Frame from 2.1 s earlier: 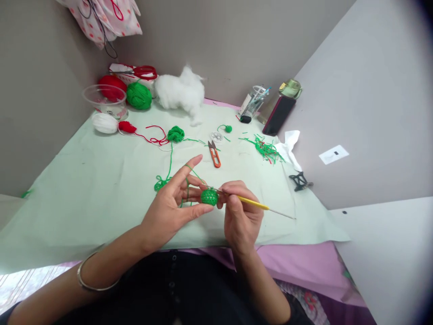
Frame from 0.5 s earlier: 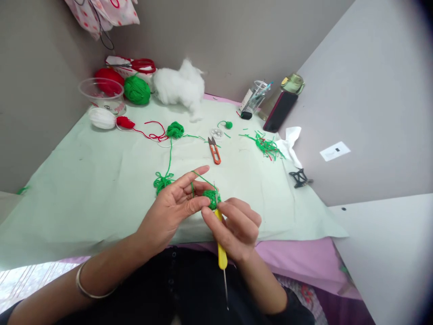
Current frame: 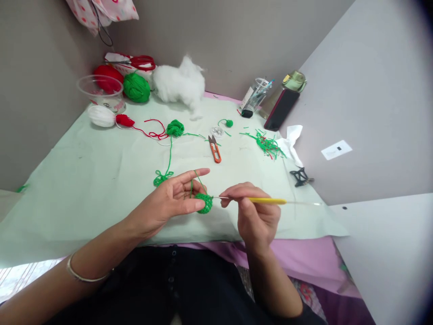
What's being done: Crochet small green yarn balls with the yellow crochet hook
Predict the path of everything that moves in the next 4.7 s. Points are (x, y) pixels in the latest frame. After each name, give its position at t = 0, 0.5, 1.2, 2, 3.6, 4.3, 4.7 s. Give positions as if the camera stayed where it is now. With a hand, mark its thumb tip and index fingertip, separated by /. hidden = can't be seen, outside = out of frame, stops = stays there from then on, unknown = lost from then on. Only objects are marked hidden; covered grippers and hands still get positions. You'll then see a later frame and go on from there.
yellow crochet hook: (262, 200) (246, 218) (253, 186) (260, 191) (254, 230) (257, 197) (255, 195)
small green crocheted ball: (204, 203) (211, 200) (207, 201) (205, 203) (207, 206) (201, 213) (205, 207)
left hand: (209, 200)/(211, 170) (212, 196)/(214, 173) (215, 210)/(216, 175) (213, 209)/(217, 179) (209, 203)/(214, 180) (204, 213)/(216, 189) (206, 192)/(217, 181)
right hand: (242, 195)/(231, 195) (223, 201)/(218, 195) (238, 187)/(228, 190) (237, 196)/(224, 198) (225, 211)/(214, 202) (239, 199)/(232, 200) (237, 194)/(229, 194)

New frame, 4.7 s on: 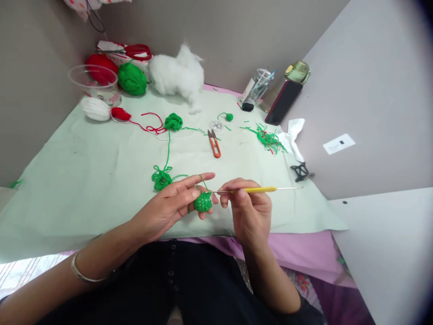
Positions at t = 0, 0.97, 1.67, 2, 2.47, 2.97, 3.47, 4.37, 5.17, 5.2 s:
yellow crochet hook: (256, 190) (251, 185) (227, 238) (258, 201) (225, 246) (276, 194) (258, 198) (249, 185) (258, 204) (259, 202)
small green crocheted ball: (204, 202) (205, 202) (201, 192) (205, 199) (205, 197) (198, 202) stops
left hand: (205, 187)/(217, 175) (218, 211)/(216, 174) (207, 193)/(204, 169) (207, 201)/(210, 183) (209, 197)/(208, 173) (203, 200)/(205, 175) (202, 197)/(204, 190) (208, 206)/(210, 180) (203, 198)/(211, 176) (203, 198)/(212, 177)
right hand: (237, 189)/(228, 188) (236, 188)/(225, 191) (211, 208)/(201, 202) (231, 197)/(220, 196) (213, 212)/(199, 212) (255, 191)/(248, 190) (234, 195)/(227, 192) (235, 188)/(224, 191) (233, 199)/(223, 195) (235, 197)/(225, 194)

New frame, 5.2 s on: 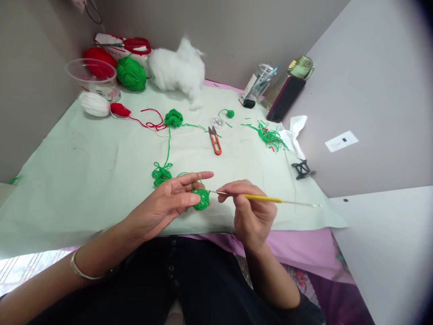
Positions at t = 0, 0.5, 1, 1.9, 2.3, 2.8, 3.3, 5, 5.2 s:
yellow crochet hook: (260, 199) (249, 192) (246, 184) (254, 186) (258, 187) (252, 190) (256, 185) (220, 238) (235, 224)
small green crocheted ball: (201, 200) (205, 201) (202, 199) (205, 200) (200, 200) (203, 198) (202, 201) (205, 192) (205, 197)
left hand: (203, 195)/(212, 174) (206, 191)/(218, 180) (213, 209)/(214, 180) (207, 193)/(214, 178) (203, 195)/(212, 183) (215, 206)/(214, 178) (212, 209)/(215, 182) (208, 192)/(210, 173) (207, 195)/(214, 176)
right hand: (236, 194)/(226, 191) (231, 192)/(221, 190) (233, 185)/(223, 190) unknown

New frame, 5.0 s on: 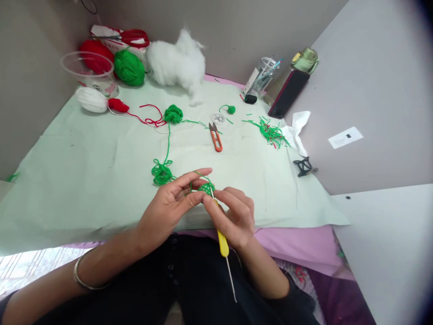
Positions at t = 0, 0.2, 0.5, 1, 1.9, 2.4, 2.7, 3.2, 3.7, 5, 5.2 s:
yellow crochet hook: (221, 237) (237, 222) (264, 198) (258, 189) (260, 185) (253, 196) (252, 181) (252, 196) (253, 223) (249, 190) (247, 198)
small green crocheted ball: (206, 190) (206, 195) (202, 196) (202, 200) (197, 198) (205, 198) (202, 197) (200, 198) (208, 198) (203, 200) (204, 198)
left hand: (209, 190)/(211, 170) (208, 192)/(215, 173) (210, 201)/(214, 170) (207, 207)/(215, 177) (198, 185)/(218, 183) (215, 208)/(218, 177) (211, 204)/(217, 175) (211, 204)/(215, 177) (210, 198)/(216, 178) (210, 208)/(217, 177) (217, 209)/(218, 173)

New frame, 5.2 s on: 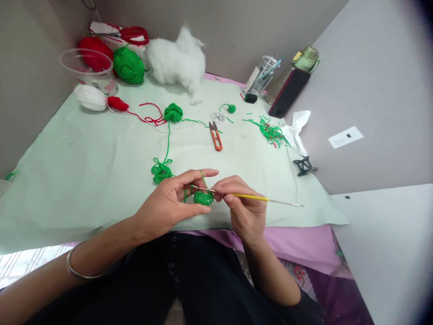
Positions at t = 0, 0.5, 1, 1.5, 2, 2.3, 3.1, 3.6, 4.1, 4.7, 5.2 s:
yellow crochet hook: (247, 197) (240, 177) (233, 166) (234, 165) (219, 163) (231, 159) (242, 173) (246, 184) (252, 183) (265, 179) (252, 222)
small green crocheted ball: (204, 197) (204, 192) (201, 187) (200, 177) (194, 177) (205, 180) (205, 182) (207, 184) (208, 187) (208, 189) (203, 183)
left hand: (217, 208)/(218, 172) (215, 199)/(213, 161) (201, 197)/(218, 168) (210, 181)/(220, 167) (210, 184)/(218, 179) (214, 179)/(219, 167) (210, 181)/(208, 145) (212, 183)/(209, 155) (212, 184)/(202, 146) (211, 185)/(208, 152) (213, 187)/(200, 150)
right hand: (224, 194)/(216, 191) (227, 178)/(220, 181) (226, 165)/(218, 178) (219, 168)/(212, 179) (206, 168)/(205, 182) (222, 159)/(216, 171) (232, 173)/(223, 173) (232, 180)/(225, 172) (234, 179)/(225, 175) (246, 180)/(232, 180) (222, 199)/(215, 194)

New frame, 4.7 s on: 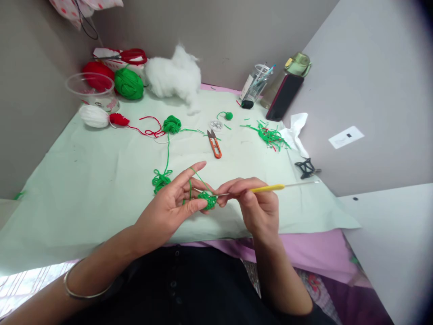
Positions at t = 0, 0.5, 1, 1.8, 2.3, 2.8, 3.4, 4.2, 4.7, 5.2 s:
yellow crochet hook: (262, 189) (252, 234) (263, 226) (266, 235) (238, 251) (256, 233) (269, 196) (271, 203) (268, 232) (265, 228)
small green crocheted ball: (208, 200) (202, 194) (204, 195) (206, 198) (209, 202) (213, 206) (202, 205) (204, 202) (205, 202) (207, 204)
left hand: (210, 197)/(206, 162) (212, 198)/(197, 161) (214, 198)/(202, 163) (214, 199)/(201, 165) (208, 190)/(214, 174) (213, 197)/(217, 180) (205, 192)/(219, 184) (203, 190)/(213, 194) (204, 191)/(212, 194) (209, 193)/(222, 188)
right hand: (244, 190)/(229, 191) (222, 210)/(212, 206) (225, 207)/(220, 204) (234, 217)/(224, 210) (220, 215)/(211, 217) (218, 208)/(206, 201) (254, 195)/(244, 195) (248, 198)/(239, 195) (235, 212)/(225, 203) (235, 206)/(228, 199)

